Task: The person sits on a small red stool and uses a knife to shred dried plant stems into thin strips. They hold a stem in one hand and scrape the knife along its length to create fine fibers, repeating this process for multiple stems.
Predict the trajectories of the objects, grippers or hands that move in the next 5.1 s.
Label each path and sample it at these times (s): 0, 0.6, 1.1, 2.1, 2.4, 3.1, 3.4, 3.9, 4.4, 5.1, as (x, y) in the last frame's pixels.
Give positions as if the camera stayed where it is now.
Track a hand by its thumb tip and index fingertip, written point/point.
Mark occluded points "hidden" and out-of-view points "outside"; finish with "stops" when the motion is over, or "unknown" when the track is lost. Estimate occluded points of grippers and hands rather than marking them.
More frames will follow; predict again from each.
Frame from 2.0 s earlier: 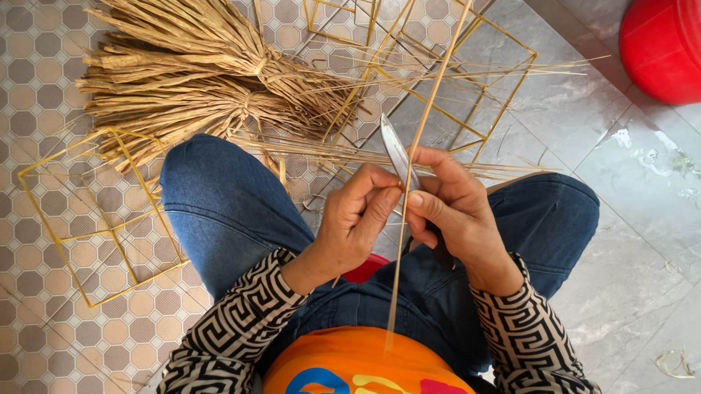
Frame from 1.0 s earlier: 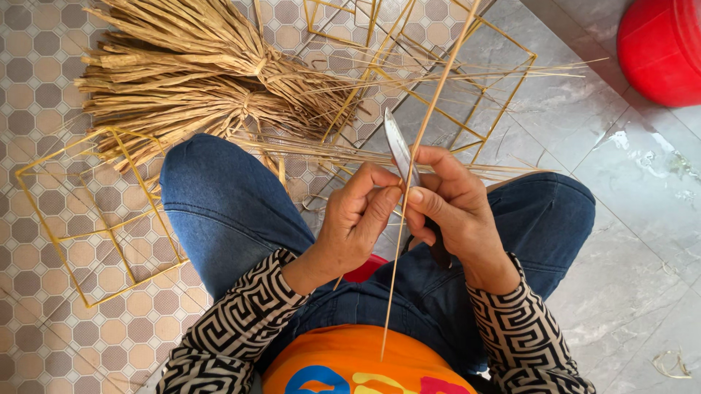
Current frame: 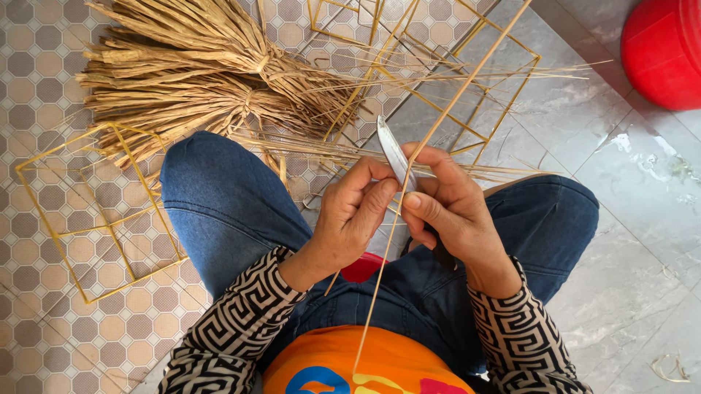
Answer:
knife with dark handle: (413, 193) (419, 188) (418, 192) (430, 174) (475, 158) (436, 182) (455, 177) (512, 163) (623, 152) (428, 168)
long dried plant stem: (407, 175) (416, 179) (411, 177) (417, 174) (424, 178) (423, 182) (428, 183) (402, 212) (294, 251) (374, 145)
left hand: (391, 183)/(394, 186) (401, 197)/(396, 196) (394, 192)/(395, 192) (392, 199)/(393, 225) (368, 224)/(368, 248) (405, 199)/(419, 215) (408, 205)/(414, 230) (337, 253)/(339, 276) (296, 256)/(301, 274) (384, 131)/(390, 118)
right hand: (411, 195)/(401, 154) (414, 189)/(402, 175) (416, 192)/(409, 160) (432, 169)/(433, 141) (470, 152)/(473, 129) (433, 181)/(436, 154) (455, 171)/(455, 147) (515, 149)/(515, 134) (634, 121)/(625, 122) (407, 152)/(395, 153)

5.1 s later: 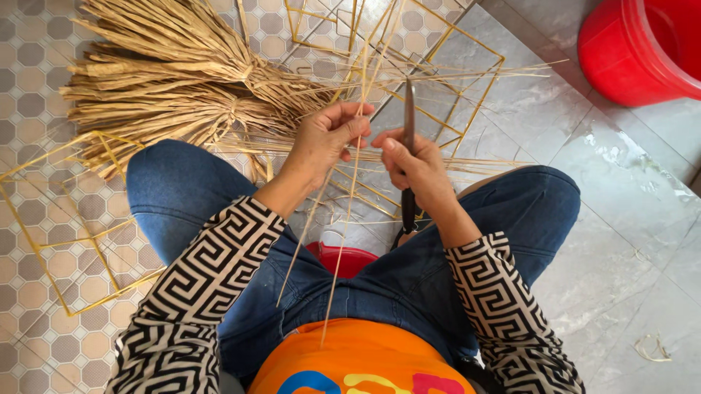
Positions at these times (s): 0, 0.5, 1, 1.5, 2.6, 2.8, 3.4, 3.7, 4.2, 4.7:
knife with dark handle: (409, 155) (403, 149) (440, 134) (411, 125) (423, 180) (437, 172) (383, 142) (341, 112) (316, 83) (285, 140)
long dried plant stem: (357, 137) (313, 96) (225, 84) (235, 67) (150, 56) (121, 59) (274, 123) (303, 121) (257, 94) (236, 117)
thin split stem strip: hidden (380, 157) (431, 111) (419, 101) (425, 107) (425, 107) (425, 107) (425, 107) hidden hidden
left hand: (366, 122)/(371, 111) (323, 76)/(334, 71) (221, 69)/(222, 50) (242, 67)/(244, 49) (144, 45)/(132, 22) (128, 49)/(122, 34) (285, 115)/(284, 97) (299, 124)/(300, 104) (262, 105)/(255, 76) (249, 134)/(232, 96)
right hand: (388, 142)/(377, 144) (382, 132)/(377, 143) (426, 90)/(420, 94) (387, 88)/(382, 90) (394, 173)/(391, 176) (408, 162)/(407, 162) (353, 138)/(351, 135) (316, 116)/(314, 110) (311, 63)/(278, 45) (292, 124)/(259, 85)

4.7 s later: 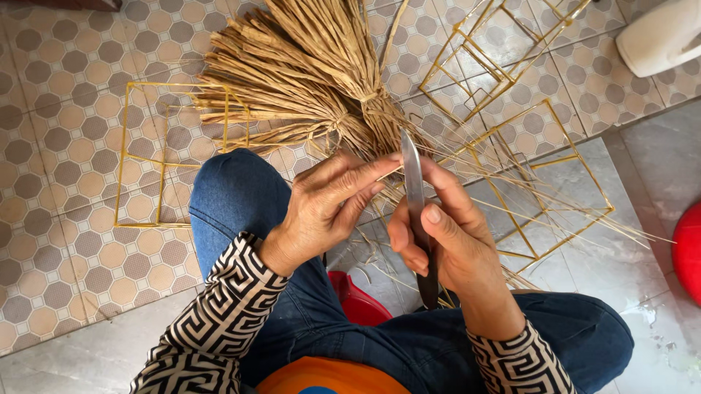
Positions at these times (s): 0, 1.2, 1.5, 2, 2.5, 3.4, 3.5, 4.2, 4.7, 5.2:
knife with dark handle: (418, 217) (416, 220) (416, 220) (382, 215) (395, 230) (412, 222) (413, 221) (418, 221) (427, 211) (432, 204)
long dried plant stem: (386, 173) (395, 174) (396, 174) (326, 164) (339, 178) (391, 175) (394, 173) (401, 179) (398, 174) (417, 166)
left hand: (382, 187)/(396, 157) (372, 187)/(395, 166) (369, 187)/(392, 166) (336, 165)/(336, 155) (345, 171)/(353, 162) (382, 184)/(388, 166) (379, 185)/(389, 166) (386, 192)/(399, 173) (389, 182)/(392, 170) (385, 179)/(392, 159)
right hand: (437, 211)/(421, 157) (431, 219)/(418, 169) (428, 217)/(415, 169) (382, 203)/(359, 163) (390, 208)/(374, 163) (424, 210)/(404, 168) (426, 211)/(406, 169) (431, 204)/(415, 179) (439, 193)/(425, 167) (447, 189)/(432, 158)

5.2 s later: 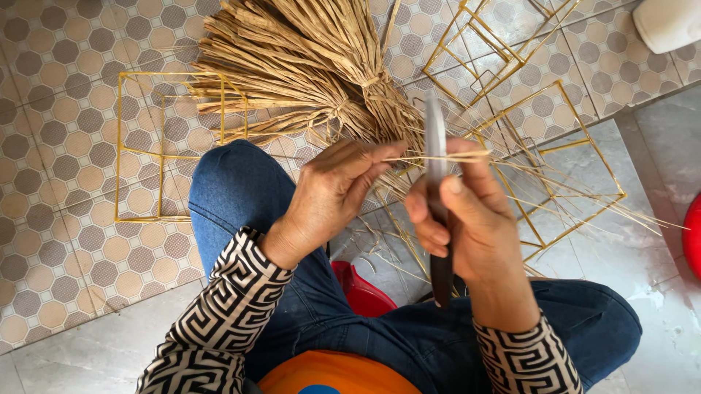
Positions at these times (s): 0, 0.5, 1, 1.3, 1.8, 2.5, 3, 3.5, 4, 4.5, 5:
knife with dark handle: (438, 199) (397, 201) (408, 207) (403, 233) (409, 204) (434, 185) (551, 187) outside outside outside (690, 232)
long dried plant stem: (422, 159) (407, 146) (431, 166) (452, 147) (403, 138) (464, 111) (581, 125) (639, 164) (636, 179) (539, 144) (332, 107)
thin split stem strip: hidden hidden hidden hidden (415, 76) (366, 93) (356, 93) (322, 201) hidden hidden hidden
left hand: (388, 173)/(395, 151) (377, 165)/(383, 150) (409, 180)/(423, 141) (434, 160)/(434, 148) (409, 84)/(412, 61) (380, 103)/(389, 100) (366, 114)/(374, 103) (339, 181)/(331, 188) (400, 191)/(410, 170) (383, 143)/(402, 128) (326, 108)/(340, 89)
right hand: (454, 183)/(437, 150) (406, 175)/(391, 155) (414, 178)/(399, 149) (391, 180)/(378, 147) (410, 164)/(395, 145) (452, 150)/(439, 133) (586, 160)/(576, 143) outside outside outside outside

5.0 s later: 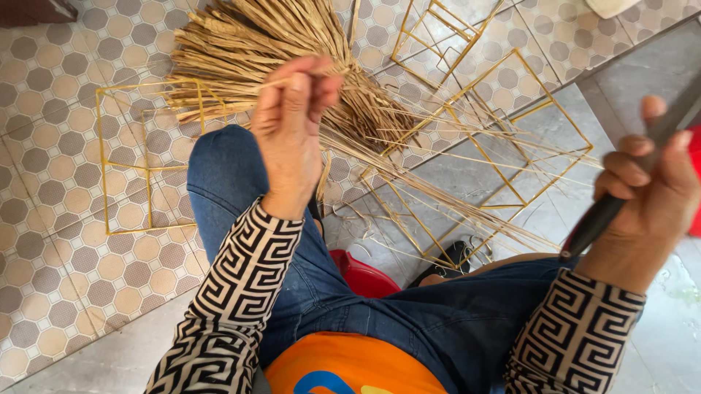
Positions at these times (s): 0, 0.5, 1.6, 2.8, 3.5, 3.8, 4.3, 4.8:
knife with dark handle: (646, 159) (474, 185) (425, 201) (428, 196) (427, 181) (433, 175) stops
long dried plant stem: (301, 77) (398, 124) (408, 152) (411, 145) (416, 143) (415, 133) (448, 115) (490, 107)
left hand: (295, 78)/(306, 60) (391, 129)/(414, 108) (394, 155)/(419, 131) (389, 154)/(419, 129) (393, 150)/(421, 127) (401, 149)/(413, 125) (396, 139)/(407, 115) (396, 140)/(402, 122)
right hand: (685, 141)/(656, 126) (498, 179)/(471, 132) (446, 197)/(428, 146) (445, 181)/(434, 146) (441, 165)/(429, 143) (449, 154)/(438, 127) (459, 141)/(450, 124) (452, 141)/(446, 123)

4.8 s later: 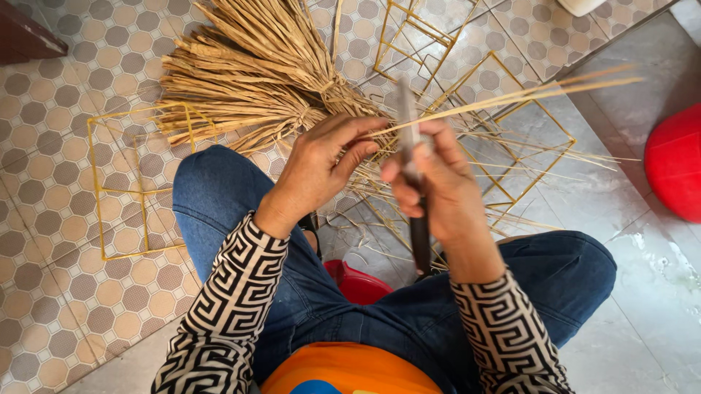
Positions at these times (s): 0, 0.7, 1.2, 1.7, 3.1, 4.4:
knife with dark handle: (413, 175) (503, 143) (427, 154) (425, 147) (523, 114) (500, 146)
long dried plant stem: (460, 109) (550, 99) (406, 153) (402, 151) (429, 162) (439, 171)
left hand: (374, 148)/(378, 129) (342, 120)/(339, 88) (361, 152)/(391, 181) (381, 164)/(390, 188) (378, 192)/(372, 216) (368, 204)/(369, 225)
right hand: (427, 144)/(420, 127) (542, 137)/(533, 123) (421, 160)/(425, 140) (414, 155)/(432, 138) (520, 119)/(533, 123) (491, 148)/(511, 144)

